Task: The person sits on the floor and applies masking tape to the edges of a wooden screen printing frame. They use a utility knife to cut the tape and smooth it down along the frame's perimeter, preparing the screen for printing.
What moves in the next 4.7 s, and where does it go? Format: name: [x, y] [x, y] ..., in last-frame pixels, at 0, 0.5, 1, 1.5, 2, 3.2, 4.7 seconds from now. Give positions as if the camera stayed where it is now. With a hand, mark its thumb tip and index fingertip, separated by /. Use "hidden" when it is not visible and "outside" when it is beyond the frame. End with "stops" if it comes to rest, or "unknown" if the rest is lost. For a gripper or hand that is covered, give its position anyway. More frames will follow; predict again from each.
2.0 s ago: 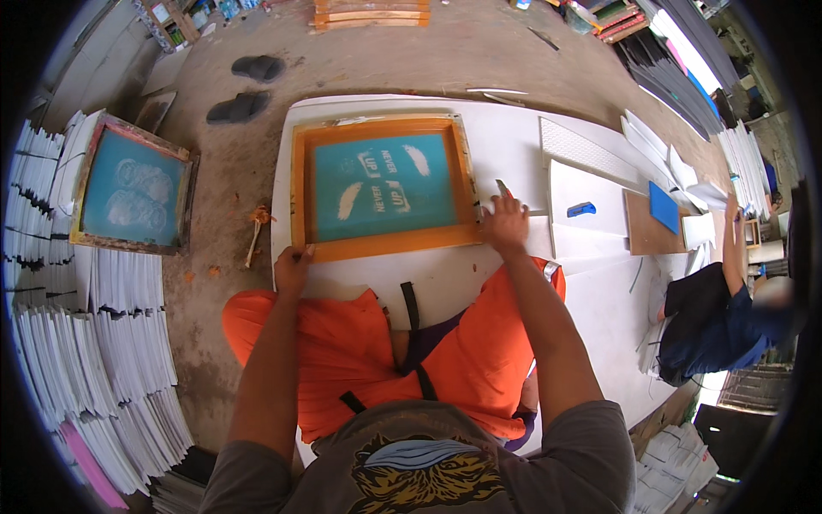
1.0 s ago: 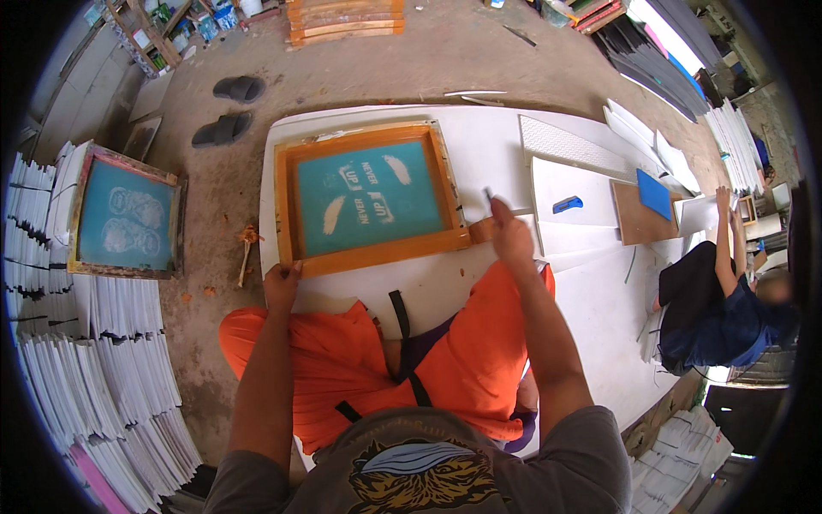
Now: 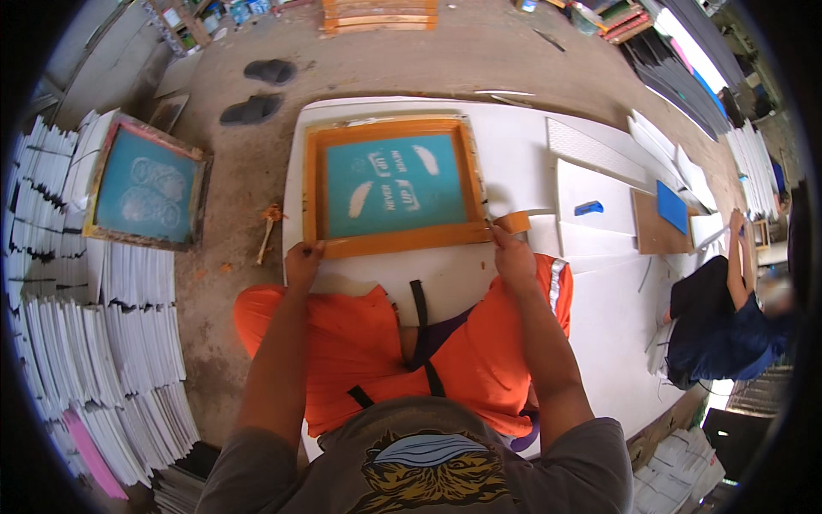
red utility knife: [496, 230] [494, 232] [493, 230] [491, 233] [510, 220] [532, 176] [512, 201]
roll of brown tape: [514, 222] [514, 222] [514, 222] [514, 222] [514, 222] [529, 180] [526, 178]
strip of brown tape: [405, 239] [405, 238] [404, 238] [404, 239] [407, 239] [369, 238] [362, 243]
left hand: [323, 243]/[316, 253] [322, 242]/[315, 253] [322, 241]/[315, 253] [322, 241]/[315, 253] [322, 242]/[315, 252] [296, 236]/[292, 240] [272, 223]/[262, 228]
right hand: [500, 246]/[495, 227] [498, 243]/[492, 225] [496, 242]/[491, 226] [497, 248]/[491, 235] [507, 236]/[513, 219] [518, 189]/[531, 180] [433, 258]/[439, 248]

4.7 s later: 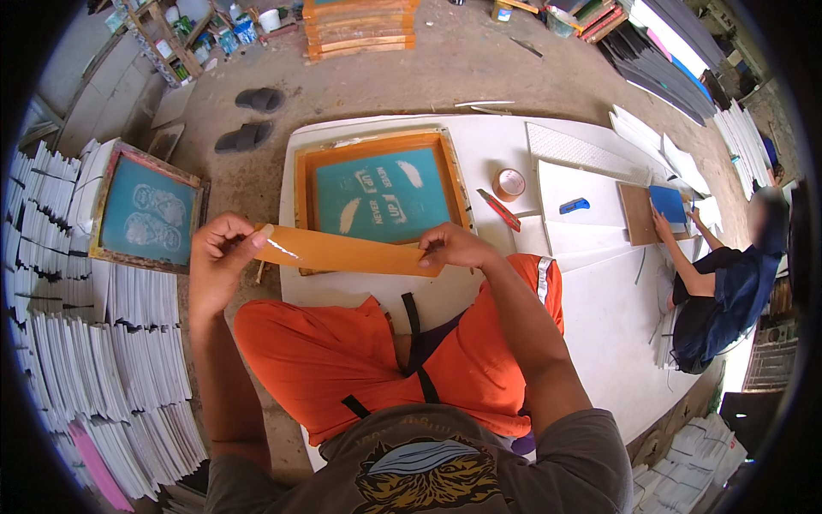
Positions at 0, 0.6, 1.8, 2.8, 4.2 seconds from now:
strip of brown tape: [347, 253] [359, 240] [380, 223] [379, 242] [386, 248]
left hand: [262, 235]/[253, 241] [250, 240]/[246, 239] [288, 235]/[287, 239] [301, 254]/[300, 249] [307, 261]/[306, 257]
right hand: [419, 265]/[424, 256] [464, 240]/[467, 234] [477, 206]/[487, 201] [469, 226]/[465, 222] [468, 232]/[465, 230]

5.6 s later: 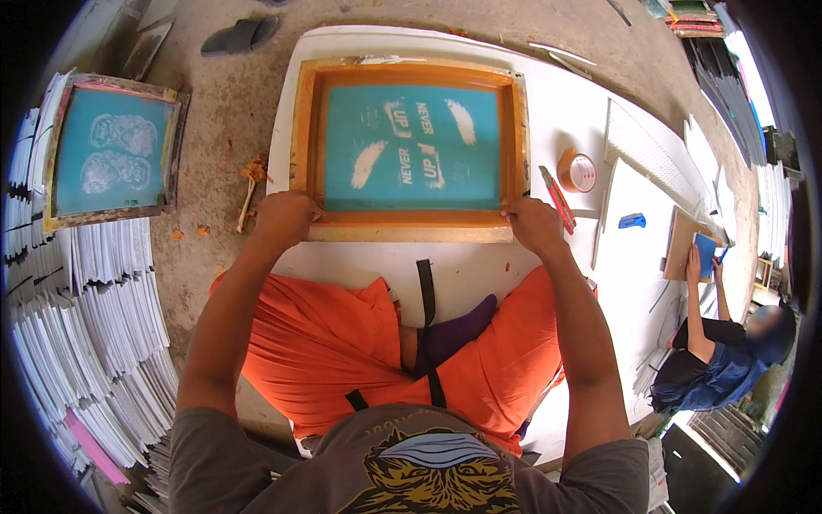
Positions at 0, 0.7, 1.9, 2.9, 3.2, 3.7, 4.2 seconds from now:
left hand: [307, 218]/[312, 214] [306, 217]/[309, 217] [309, 217]/[315, 213] [311, 204]/[309, 204] [292, 205]/[292, 202] [306, 232]/[317, 214] [308, 203]/[313, 198]

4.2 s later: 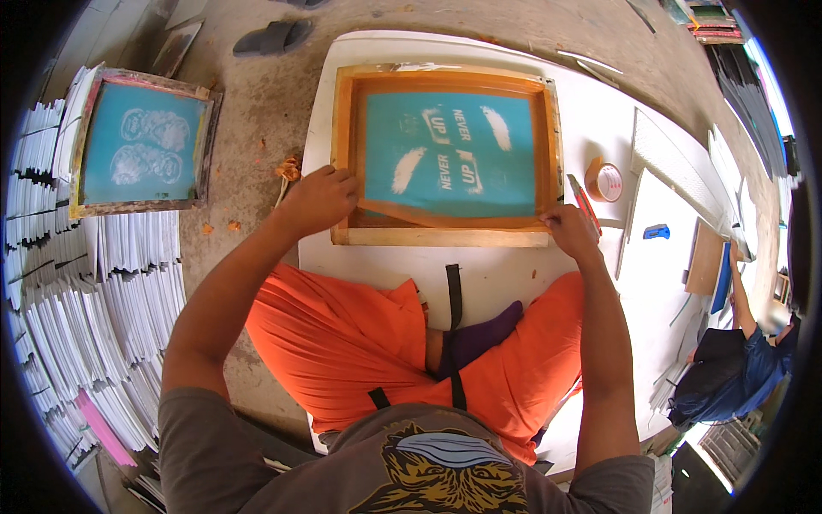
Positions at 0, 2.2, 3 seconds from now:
strip of brown tape: [447, 220] [501, 343] [490, 359]
left hand: [343, 203]/[347, 199] [605, 317]/[605, 274] [580, 347]/[592, 321]
right hand: [547, 221]/[546, 216] [686, 350]/[717, 284] [599, 323]/[579, 291]

